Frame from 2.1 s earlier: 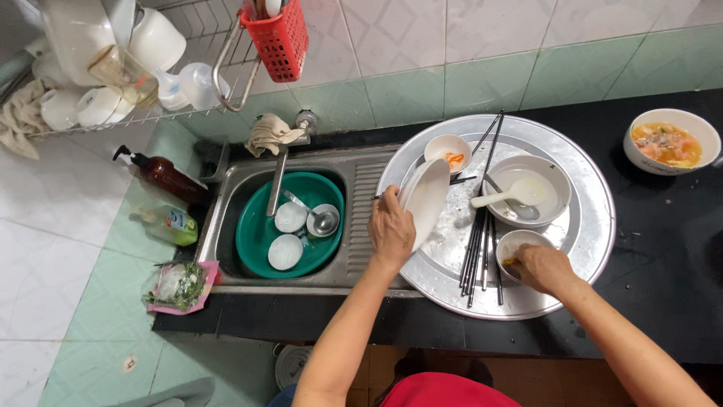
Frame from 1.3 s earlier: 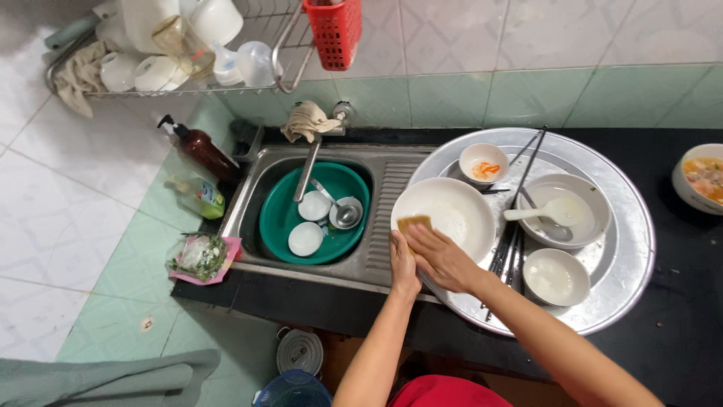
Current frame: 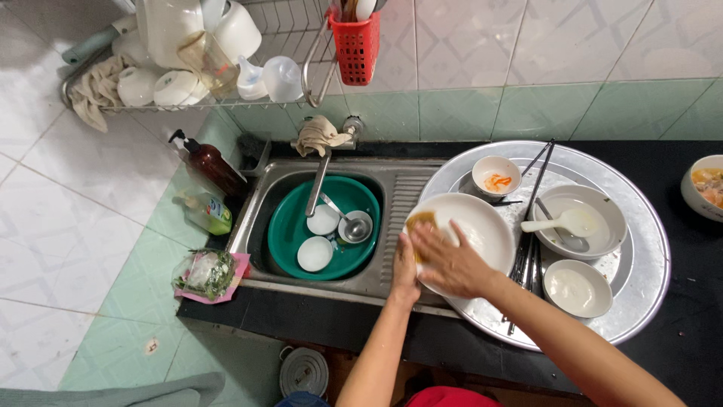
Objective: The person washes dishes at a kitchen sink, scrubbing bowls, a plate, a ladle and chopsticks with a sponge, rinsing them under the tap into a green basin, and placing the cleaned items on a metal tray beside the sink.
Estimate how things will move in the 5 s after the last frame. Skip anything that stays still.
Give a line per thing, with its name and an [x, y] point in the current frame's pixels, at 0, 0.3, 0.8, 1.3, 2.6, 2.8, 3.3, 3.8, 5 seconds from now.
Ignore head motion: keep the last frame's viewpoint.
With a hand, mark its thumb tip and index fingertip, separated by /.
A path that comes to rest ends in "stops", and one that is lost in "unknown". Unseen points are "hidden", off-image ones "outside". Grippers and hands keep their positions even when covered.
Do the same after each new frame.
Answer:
white shallow dish: [459, 242] [443, 230] [452, 242] [444, 247] [462, 247] [455, 246] [466, 248] [462, 251] [458, 243]
yellow-brown sponge: [421, 230] [461, 216] [463, 225] [455, 259] [429, 250] [447, 260] [430, 248] [466, 218] [419, 242]
left hand: [399, 235]/[417, 229] [394, 236]/[398, 225] [404, 240]/[408, 232] [399, 242]/[404, 235] [407, 243]/[419, 236] [403, 243]/[413, 235] [413, 245]/[422, 236] [416, 245]/[420, 236] [406, 242]/[418, 236]
right hand: [418, 281]/[408, 239] [428, 243]/[452, 211] [460, 242]/[460, 210] [457, 287]/[451, 260] [435, 280]/[422, 255] [460, 281]/[447, 270] [435, 271]/[427, 253] [477, 243]/[460, 218] [426, 264]/[417, 246]

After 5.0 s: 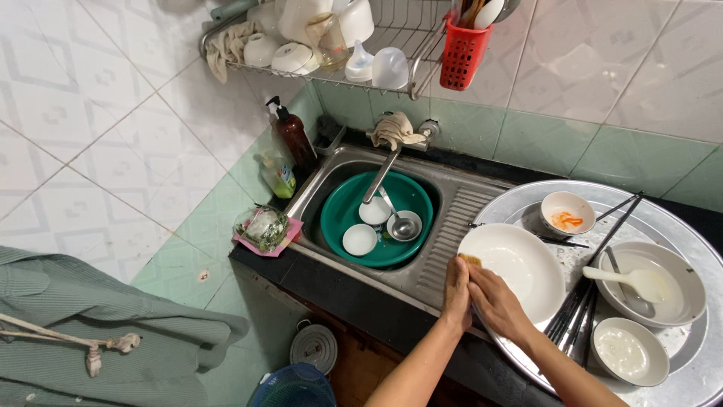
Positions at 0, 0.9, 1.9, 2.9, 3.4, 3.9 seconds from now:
yellow-brown sponge: [470, 262] [468, 253] [475, 264] [507, 270] [486, 283] [521, 274]
left hand: [457, 259]/[469, 256] [460, 260]/[472, 255] [462, 265]/[474, 260] [456, 253]/[464, 246] [457, 253]/[455, 248] [468, 250]/[467, 244]
right hand: [472, 286]/[467, 266] [471, 280]/[465, 255] [469, 290]/[470, 259] [532, 303]/[503, 274] [485, 313]/[477, 281] [526, 297]/[515, 274]

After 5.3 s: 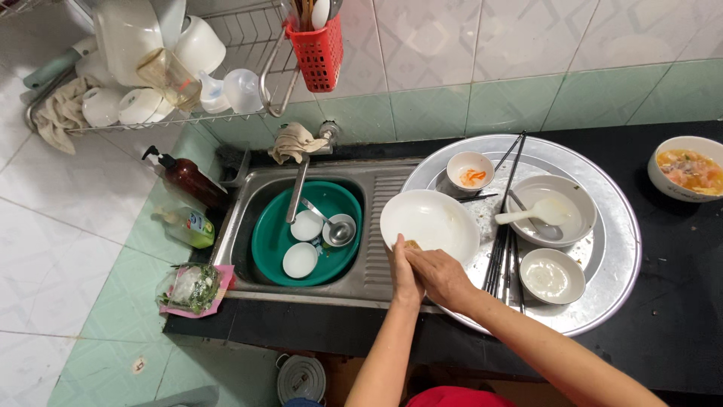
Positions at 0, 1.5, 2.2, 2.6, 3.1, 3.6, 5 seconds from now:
white shallow dish: [430, 231] [437, 215] [429, 222] [428, 218] [433, 226] [426, 207] [450, 235]
yellow-brown sponge: [411, 246] [451, 243] [440, 224] [418, 262] [457, 243] [420, 244] [430, 205]
left hand: [398, 239]/[397, 229] [399, 218]/[412, 211] [396, 228]/[406, 223] [401, 232]/[399, 223] [393, 218]/[409, 216] [397, 223]/[396, 214] [399, 229]/[412, 221]
right hand: [421, 276]/[408, 254] [467, 252]/[447, 237] [456, 272]/[429, 217] [426, 278]/[415, 248] [470, 250]/[451, 236] [427, 252]/[411, 230] [429, 236]/[422, 205]

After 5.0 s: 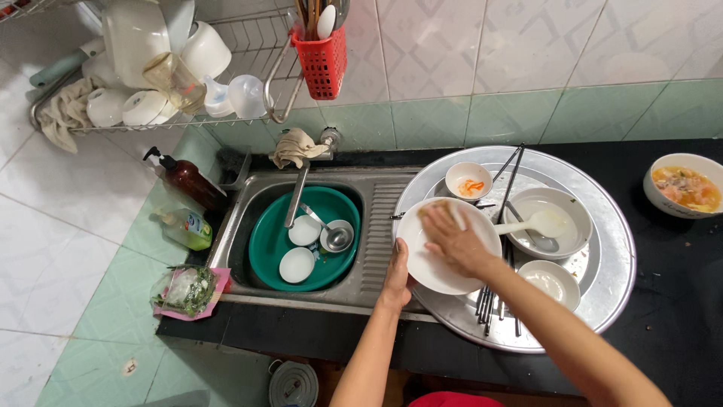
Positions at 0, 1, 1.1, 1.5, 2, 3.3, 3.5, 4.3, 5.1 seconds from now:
white shallow dish: [447, 245] [448, 234] [444, 236] [450, 250] [454, 235] [428, 225] [431, 226] [431, 225] [414, 217]
yellow-brown sponge: [428, 215] [444, 264] [458, 256] [468, 248] [482, 235] [461, 241] [436, 248] [465, 209] [411, 255]
left hand: [397, 238]/[410, 230] [400, 232]/[414, 226] [398, 230]/[416, 227] [409, 234]/[421, 234] [452, 269]/[447, 257] [403, 239]/[406, 223] [407, 241]/[410, 227] [407, 245]/[414, 233] [389, 240]/[395, 230]
right hand: [426, 246]/[421, 215] [462, 282]/[436, 269] [471, 274]/[447, 264] [484, 270]/[480, 264] [479, 244]/[471, 227] [459, 256]/[472, 229] [435, 270]/[438, 238] [468, 209]/[468, 200] [424, 265]/[423, 233]

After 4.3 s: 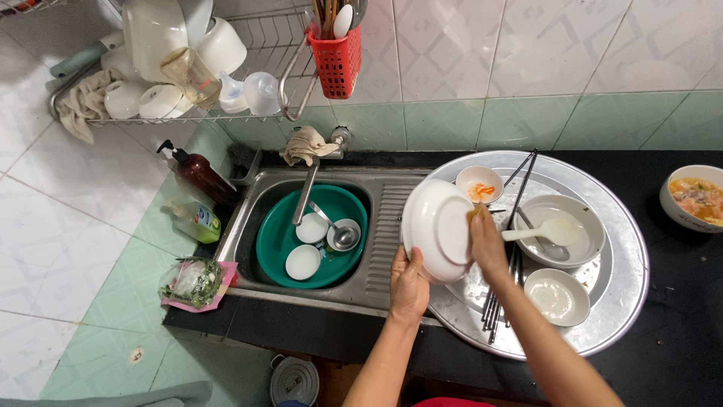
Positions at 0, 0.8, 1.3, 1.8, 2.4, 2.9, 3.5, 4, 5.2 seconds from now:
white shallow dish: [441, 230] [424, 220] [447, 245] [446, 246] [444, 220] [441, 233] [377, 235] [303, 234] [304, 237]
yellow-brown sponge: [476, 215] [419, 259] [453, 204] hidden hidden [492, 269] [442, 229] [417, 246] [550, 272]
left hand: [416, 249]/[422, 237] [397, 243]/[403, 233] [417, 257]/[423, 245] [418, 262]/[423, 252] [453, 261]/[454, 253] [436, 277]/[445, 273] [367, 261]/[358, 245] [309, 244]/[304, 244] [499, 238]/[502, 231]
right hand: [479, 215]/[479, 205] [432, 269]/[432, 238] [448, 219]/[451, 191] [463, 187]/[453, 194] [456, 234]/[435, 243] [475, 243]/[476, 223] [427, 226]/[436, 229] [419, 231]/[416, 235] [558, 266]/[557, 258]

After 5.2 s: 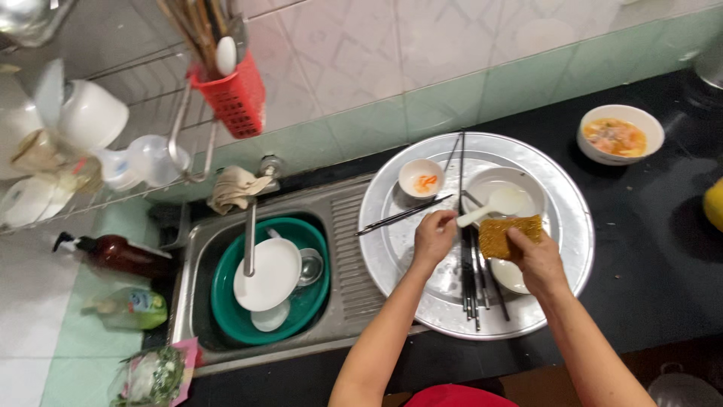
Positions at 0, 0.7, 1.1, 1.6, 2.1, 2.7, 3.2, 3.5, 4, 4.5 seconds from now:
yellow-brown sponge: [508, 236] [554, 212] [465, 208] [446, 218] [433, 232] [440, 200] [427, 210] [438, 197] [439, 226] [424, 214]
white plastic rice paddle: [496, 206] [489, 192] [452, 198] [433, 218] [425, 242] [433, 229] [422, 232] [424, 222] [401, 219] [415, 215]
left hand: [454, 218]/[455, 211] [477, 214]/[478, 203] [461, 234]/[464, 229] [441, 231]/[446, 233] [430, 249]/[435, 262] [437, 239]/[445, 252] [415, 237]/[434, 255] [427, 234]/[440, 249] [404, 229]/[415, 236] [424, 240]/[427, 238]
right hand: [513, 229]/[510, 221] [561, 207]/[558, 195] [450, 224]/[462, 174] [442, 190]/[438, 192] [432, 243]/[412, 217] [437, 179]/[441, 180] [411, 203]/[426, 186] [429, 181]/[440, 180] [438, 207]/[434, 206] [418, 212]/[411, 187]

